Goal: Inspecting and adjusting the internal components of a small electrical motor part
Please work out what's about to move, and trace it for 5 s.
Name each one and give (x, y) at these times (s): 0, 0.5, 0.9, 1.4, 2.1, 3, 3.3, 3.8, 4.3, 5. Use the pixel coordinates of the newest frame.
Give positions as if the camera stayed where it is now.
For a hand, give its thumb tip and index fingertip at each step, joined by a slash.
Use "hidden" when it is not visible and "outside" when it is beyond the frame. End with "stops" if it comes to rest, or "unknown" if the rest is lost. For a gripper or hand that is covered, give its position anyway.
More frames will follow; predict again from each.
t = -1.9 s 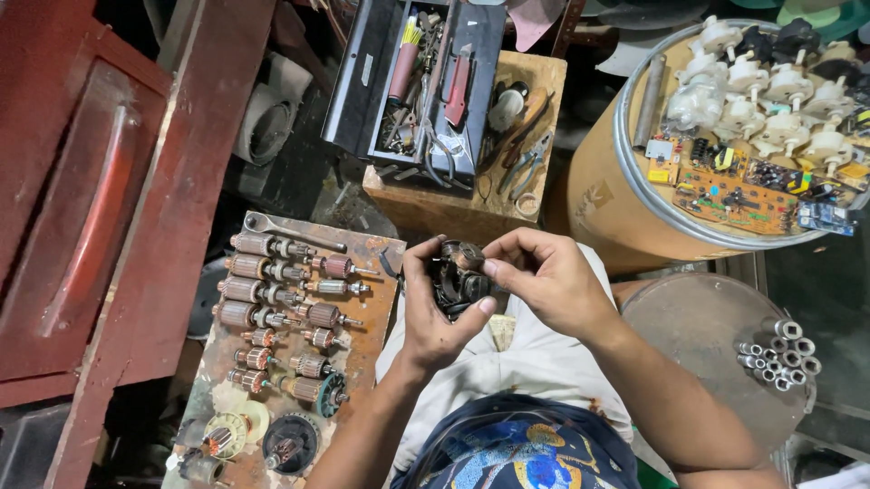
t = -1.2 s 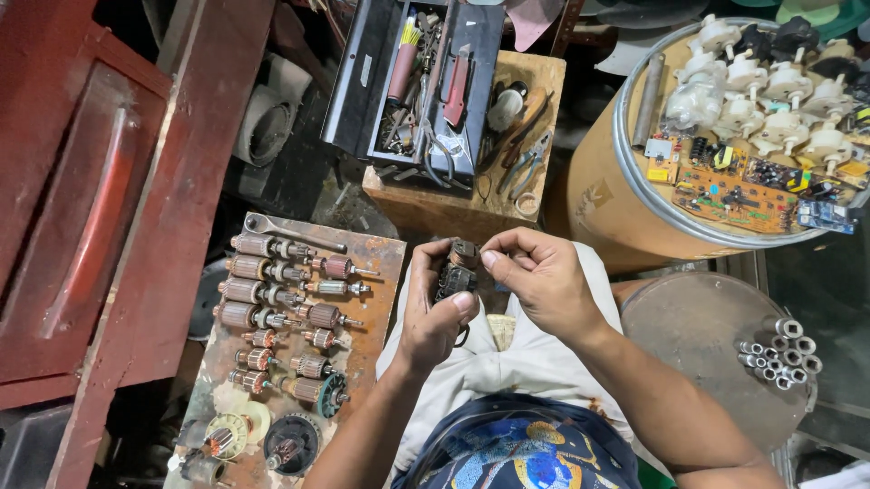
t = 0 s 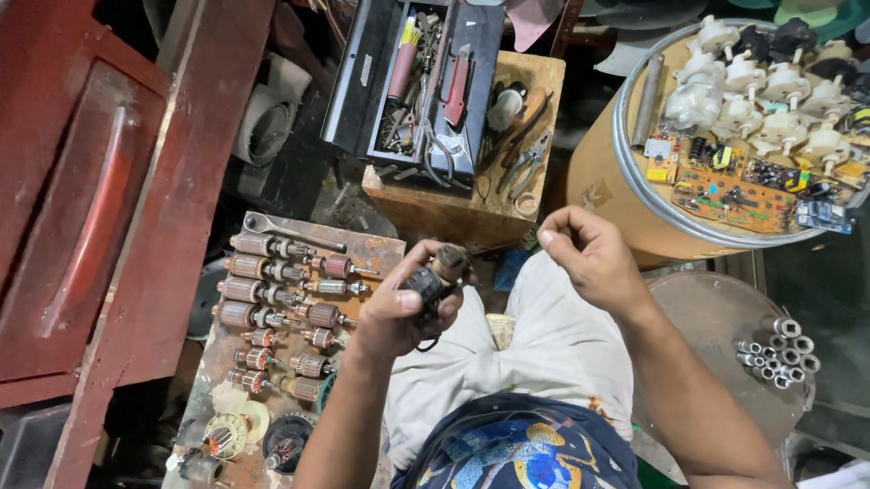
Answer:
black motor stator with copper coils and cable: (435, 278) (462, 304) (471, 307) (442, 278) (469, 308) (477, 323) (444, 311) (460, 318) stops
left hand: (414, 300)/(451, 253) (459, 333)/(483, 267) (486, 357)/(485, 272) (449, 304)/(447, 243) (486, 350)/(470, 262) (506, 377)/(482, 286) (467, 341)/(443, 276) (480, 352)/(439, 283) (508, 357)/(447, 288) (504, 352)/(438, 283)
right hand: (544, 238)/(542, 238) (498, 282)/(486, 276) (504, 268)/(502, 270) (529, 284)/(532, 287) (510, 283)/(496, 280) (499, 309)/(504, 309) (527, 324)/(527, 325) (495, 315)/(492, 307) (497, 313)/(495, 312) (492, 304)/(489, 299)

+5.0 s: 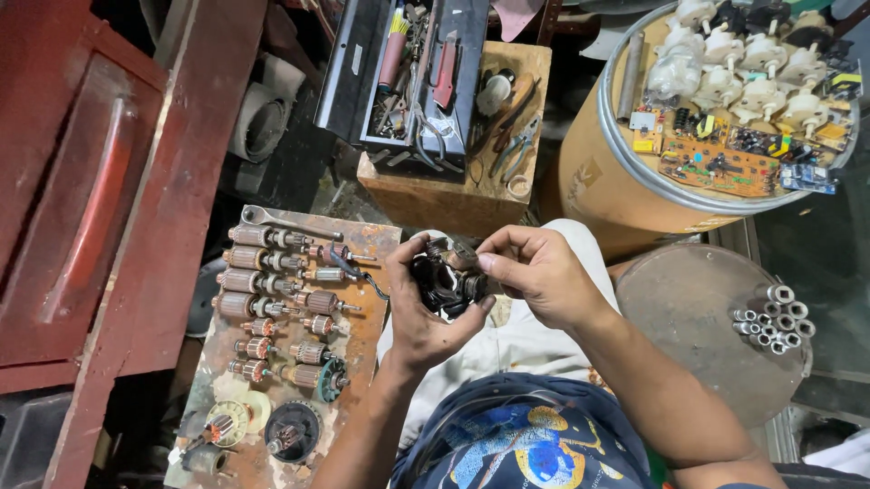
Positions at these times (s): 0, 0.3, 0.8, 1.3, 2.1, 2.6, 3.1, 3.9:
black motor stator with copper coils and cable: (450, 277) (448, 274) (451, 270) (449, 270) (430, 251) (414, 238) (409, 257) (456, 262)
left hand: (494, 306)/(426, 241) (465, 298)/(432, 235) (407, 244)/(452, 238) (417, 240)/(432, 257) (415, 227)/(414, 223) (403, 217)/(392, 209) (384, 222)/(393, 213) (452, 249)/(444, 234)
right hand: (481, 262)/(478, 258) (478, 259)/(473, 254) (491, 252)/(487, 245) (504, 254)/(502, 249) (512, 200)/(501, 200) (529, 217)/(518, 222) (535, 201)/(523, 202) (489, 222)/(482, 227)

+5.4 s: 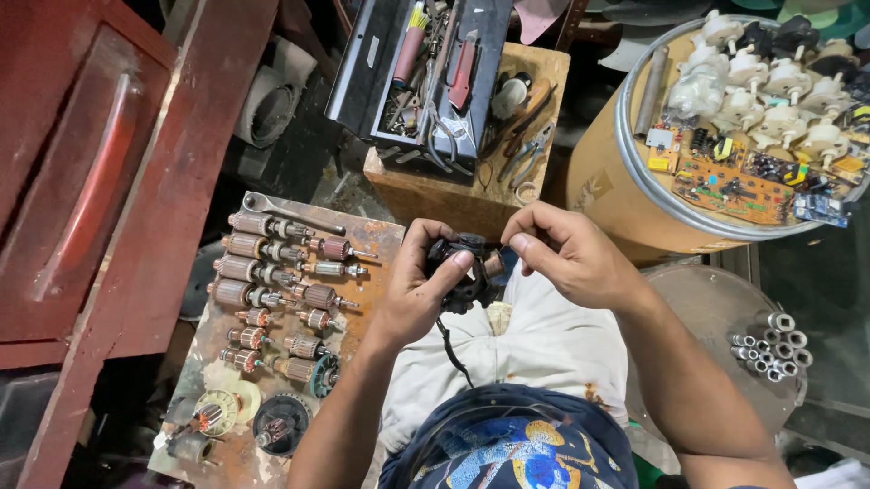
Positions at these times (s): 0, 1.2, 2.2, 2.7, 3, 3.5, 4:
black motor stator with copper coils and cable: (458, 272) (384, 193) (407, 215) (453, 253) (463, 264) (452, 251) (466, 268)
left hand: (462, 254)/(453, 240) (361, 172)/(350, 170) (397, 183)/(387, 179) (439, 219)/(437, 210) (450, 238)/(448, 220) (442, 222)/(435, 213) (469, 251)/(459, 231)
right hand: (518, 242)/(506, 246) (554, 275)/(537, 234) (555, 236)/(557, 169) (501, 239)/(486, 222) (505, 237)/(497, 232) (535, 261)/(522, 263) (564, 182)/(548, 186)

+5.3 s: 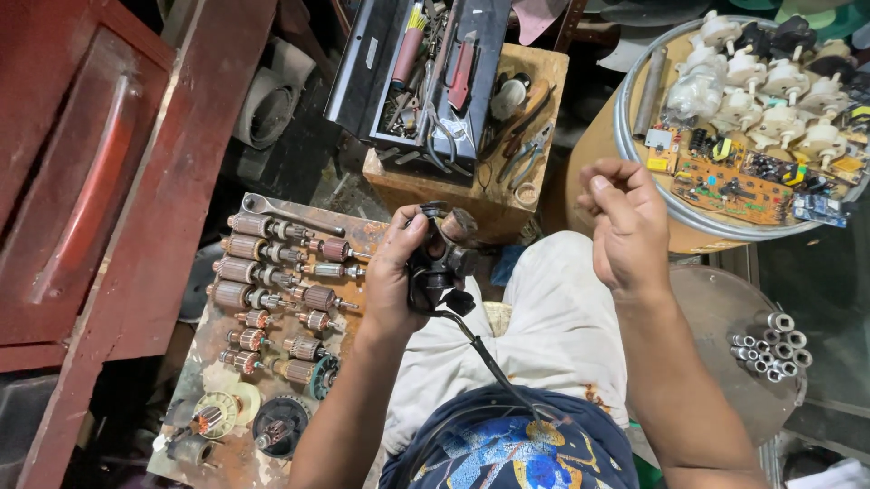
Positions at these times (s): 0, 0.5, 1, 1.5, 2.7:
black motor stator with copper coils and cable: (436, 258) (452, 263) (453, 255) (461, 269) (463, 264)
left hand: (417, 218)/(428, 213) (431, 228)/(434, 223) (446, 243)/(429, 230) (440, 236)/(444, 227) (462, 240)/(455, 231)
right hand: (598, 178)/(603, 164) (494, 243)/(486, 226) (490, 245)/(484, 240) (492, 227)/(489, 224) (541, 195)/(527, 197)

